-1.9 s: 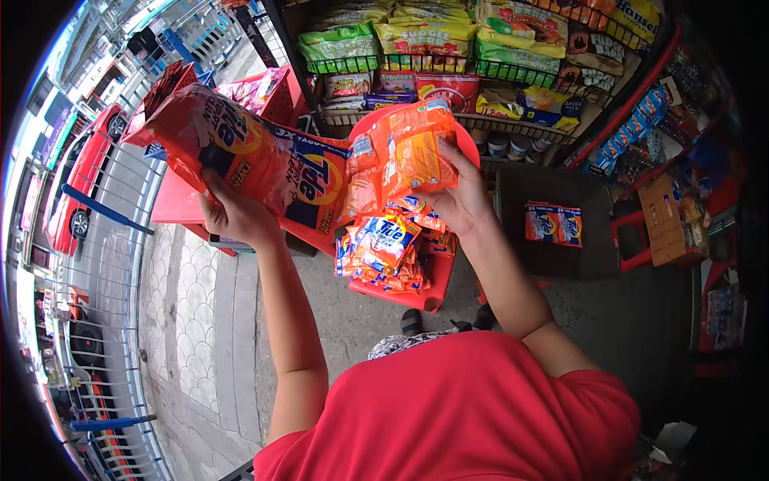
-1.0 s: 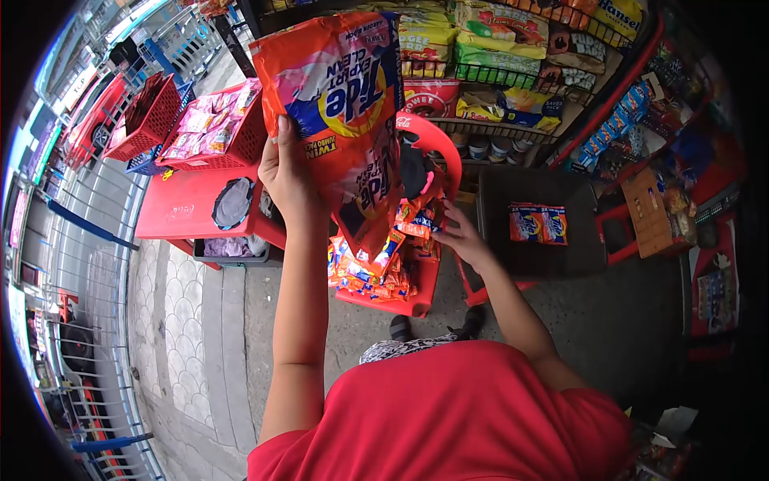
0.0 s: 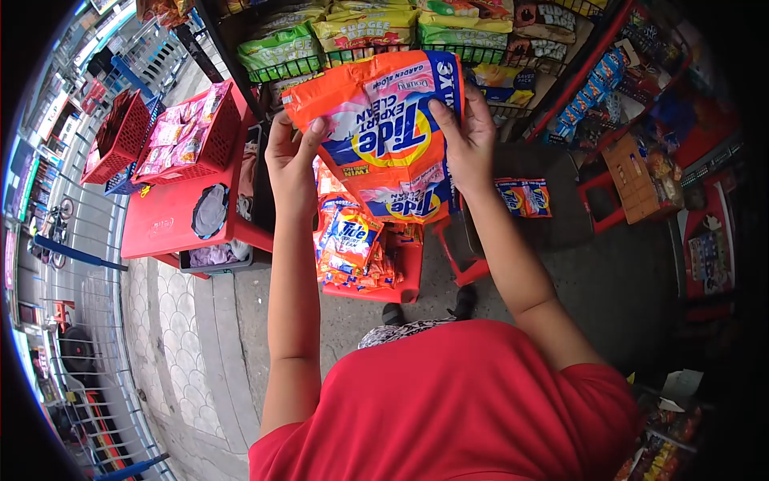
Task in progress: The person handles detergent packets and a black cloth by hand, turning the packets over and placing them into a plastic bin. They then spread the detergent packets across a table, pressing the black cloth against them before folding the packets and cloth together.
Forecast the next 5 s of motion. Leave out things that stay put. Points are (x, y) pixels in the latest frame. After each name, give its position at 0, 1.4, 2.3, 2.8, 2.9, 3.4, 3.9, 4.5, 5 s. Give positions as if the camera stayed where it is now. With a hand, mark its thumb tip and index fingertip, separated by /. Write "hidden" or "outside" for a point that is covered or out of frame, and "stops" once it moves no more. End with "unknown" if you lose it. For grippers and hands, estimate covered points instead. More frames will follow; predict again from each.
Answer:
orange Tide detergent sachet strip: (382, 138) (425, 133) (330, 153) (414, 165) (441, 169) (462, 174) (409, 200) (260, 257) (285, 230)
round black cloth with pink trim: (374, 161) (374, 161) (374, 161) (374, 161) (374, 161) (374, 161) (368, 157) (364, 154) (374, 138)
left hand: (321, 123)/(309, 108) (422, 129)/(404, 102) (215, 85)/(191, 78) (388, 169)/(383, 126) (422, 196)/(437, 154) (450, 211)/(447, 162) (396, 207)/(392, 171) (265, 268)/(252, 261) (261, 238)/(268, 233)
right hand: (437, 102)/(442, 87) (487, 92)/(526, 71) (470, 207)/(450, 194) (439, 169)/(423, 167) (452, 159)/(431, 156) (479, 179)/(465, 162) (435, 186)/(390, 164) (349, 180)/(353, 153) (414, 125)/(393, 122)

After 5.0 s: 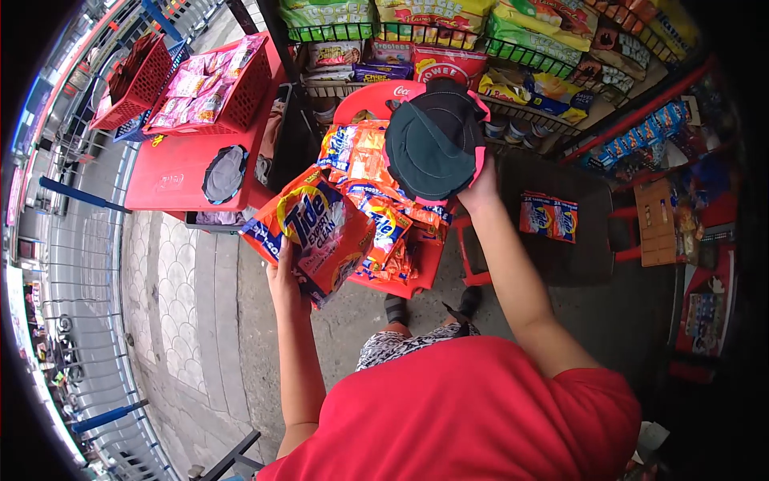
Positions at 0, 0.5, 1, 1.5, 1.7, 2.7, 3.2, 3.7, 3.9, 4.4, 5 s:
orange Tide detergent sachet strip: (312, 232) (386, 225) (346, 151) (449, 210) (461, 177) (410, 288) (411, 165) (446, 226) (450, 205) (424, 168) (429, 166)
round black cloth with pink trim: (435, 142) (432, 157) (421, 203) (530, 185) (535, 200) (440, 220) (422, 256) (526, 170) (532, 163) (538, 179) (500, 214)
left hand: (284, 240)/(292, 231) (371, 203)/(380, 195) (379, 205)/(381, 167) (415, 208)/(424, 173) (416, 180)/(346, 121) (384, 224)/(414, 193) (352, 198)/(431, 182) (389, 239)/(426, 202) (440, 239)/(435, 205) (319, 180)/(357, 136) (363, 196)/(379, 147)
right hand: (481, 136)/(456, 124) (413, 159)/(421, 111) (389, 256)/(385, 212) (508, 222)/(487, 165) (503, 198)/(520, 139) (396, 237)/(406, 166) (386, 300)/(373, 255) (534, 147)/(487, 114) (527, 134)/(506, 129) (559, 183)/(528, 167) (500, 193)/(485, 170)

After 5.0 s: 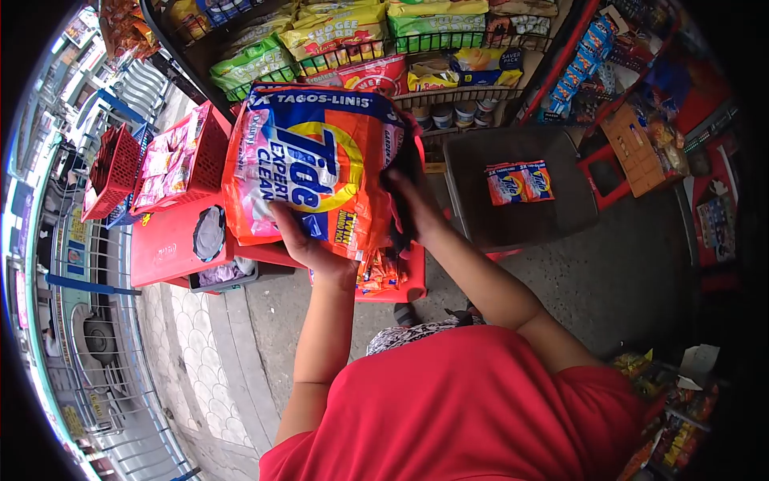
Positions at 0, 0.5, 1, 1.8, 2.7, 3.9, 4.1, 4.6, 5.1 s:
orange Tide detergent sachet strip: (312, 168) (286, 179) (409, 175) (386, 189) (357, 209) (548, 177) (550, 183) (519, 215) (518, 213)
round black cloth with pink trim: (405, 186) (420, 176) (446, 196) (494, 225) (400, 193) (592, 210) (589, 192) (547, 196) (539, 199)
left hand: (264, 205)/(276, 168) (225, 218)/(241, 178) (421, 244)/(415, 165) (298, 214)/(322, 185) (333, 234)/(344, 202) (527, 154)/(539, 144) (529, 166)/(532, 169) (497, 223)/(488, 217) (501, 210)/(490, 194)
right hand: (398, 169)/(390, 155) (436, 143)/(415, 145) (437, 168)/(416, 164) (469, 168)/(438, 152) (380, 202)/(391, 153) (587, 195)/(575, 192) (583, 185)/(580, 180) (551, 203)/(551, 193) (533, 197)/(529, 192)

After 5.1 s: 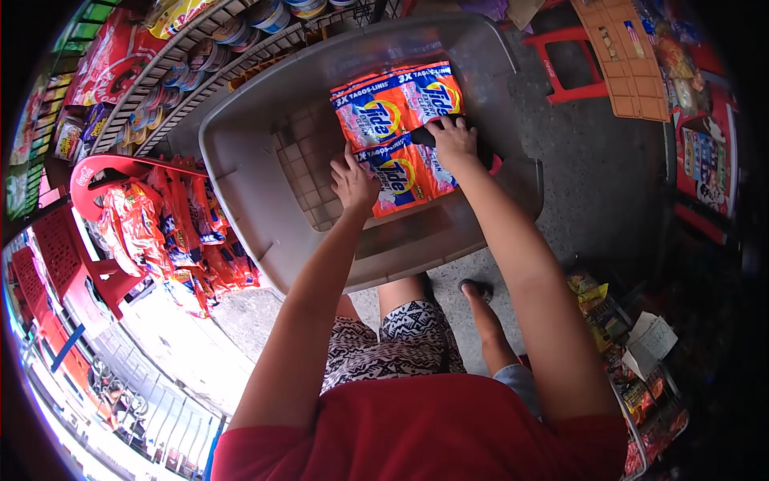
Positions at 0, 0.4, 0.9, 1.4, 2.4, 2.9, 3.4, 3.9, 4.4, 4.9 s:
orange Tide detergent sachet strip: (406, 172) (410, 169) (402, 141) (401, 138) (321, 233) stops
round black cloth with pink trim: (451, 139) (428, 130) (440, 128) (442, 127) (321, 296) (303, 347) (244, 377) (78, 422) hidden hidden
orange Tide detergent sachet strip: hidden hidden hidden hidden (103, 285) (105, 271) (52, 328) hidden hidden hidden
left hand: (374, 171)/(351, 147) (391, 156)/(392, 138) (367, 109)/(353, 107) (399, 171)/(398, 140) (133, 322)/(120, 322) (131, 274)/(112, 257) (57, 326)/(53, 316) unknown
right hand: (438, 138)/(430, 125) (441, 133)/(434, 121) (444, 136)/(445, 104) (452, 140)/(452, 120) (281, 278)/(281, 248) (298, 364)/(306, 297) (241, 391)/(221, 340) unknown

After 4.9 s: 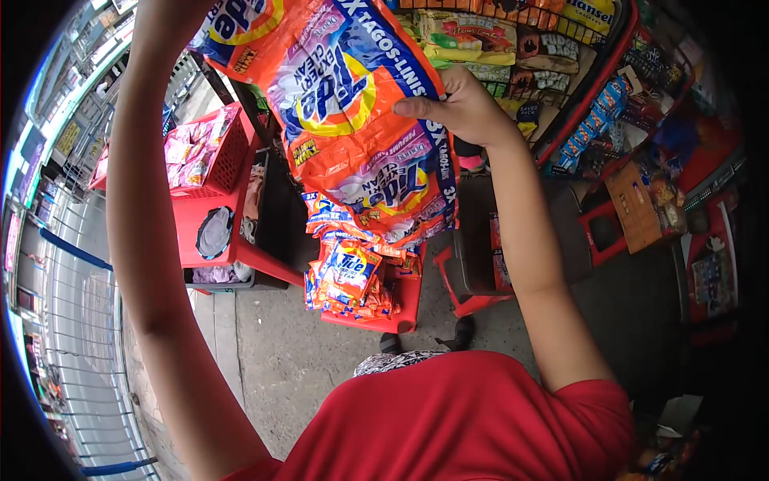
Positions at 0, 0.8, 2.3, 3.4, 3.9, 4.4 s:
round black cloth with pink trim: (416, 121) (457, 184) (474, 168) (476, 242) (471, 152) hidden
orange Tide detergent sachet strip: (354, 108) (393, 189) (410, 185) (406, 190) (433, 208) (343, 255)
left hand: outside (356, 170)/(348, 154) (394, 179)/(381, 156) (344, 192)/(333, 142) (404, 194)/(403, 180) (325, 251)/(314, 224)
right hand: (398, 110)/(386, 98) (402, 120)/(402, 123) (434, 159)/(438, 139) (485, 207)/(473, 187) (487, 204)/(465, 183) (362, 276)/(363, 241)

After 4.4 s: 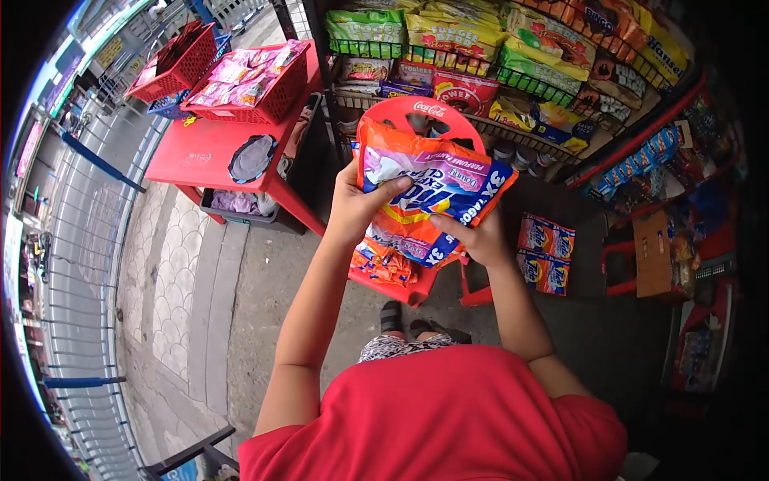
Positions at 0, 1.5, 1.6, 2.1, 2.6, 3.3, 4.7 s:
round black cloth with pink trim: hidden (145, 169) (135, 166) (158, 132) (207, 158) (209, 153) (164, 125)
orange Tide detergent sachet strip: (427, 192) (145, 180) (135, 176) (155, 134) (184, 147) (194, 155) (149, 133)
left hand: (406, 184)/(399, 156) (128, 174)/(141, 178) (125, 171)/(136, 173) (148, 133)/(156, 132) (162, 149)/(167, 149) (176, 154)/(178, 143) (149, 148)/(160, 129)
right hand: (435, 220)/(443, 186) (147, 191)/(142, 177) (134, 186)/(129, 170) (152, 144)/(157, 139) (210, 145)/(213, 145) (202, 159)/(209, 148) (174, 123)/(173, 117)

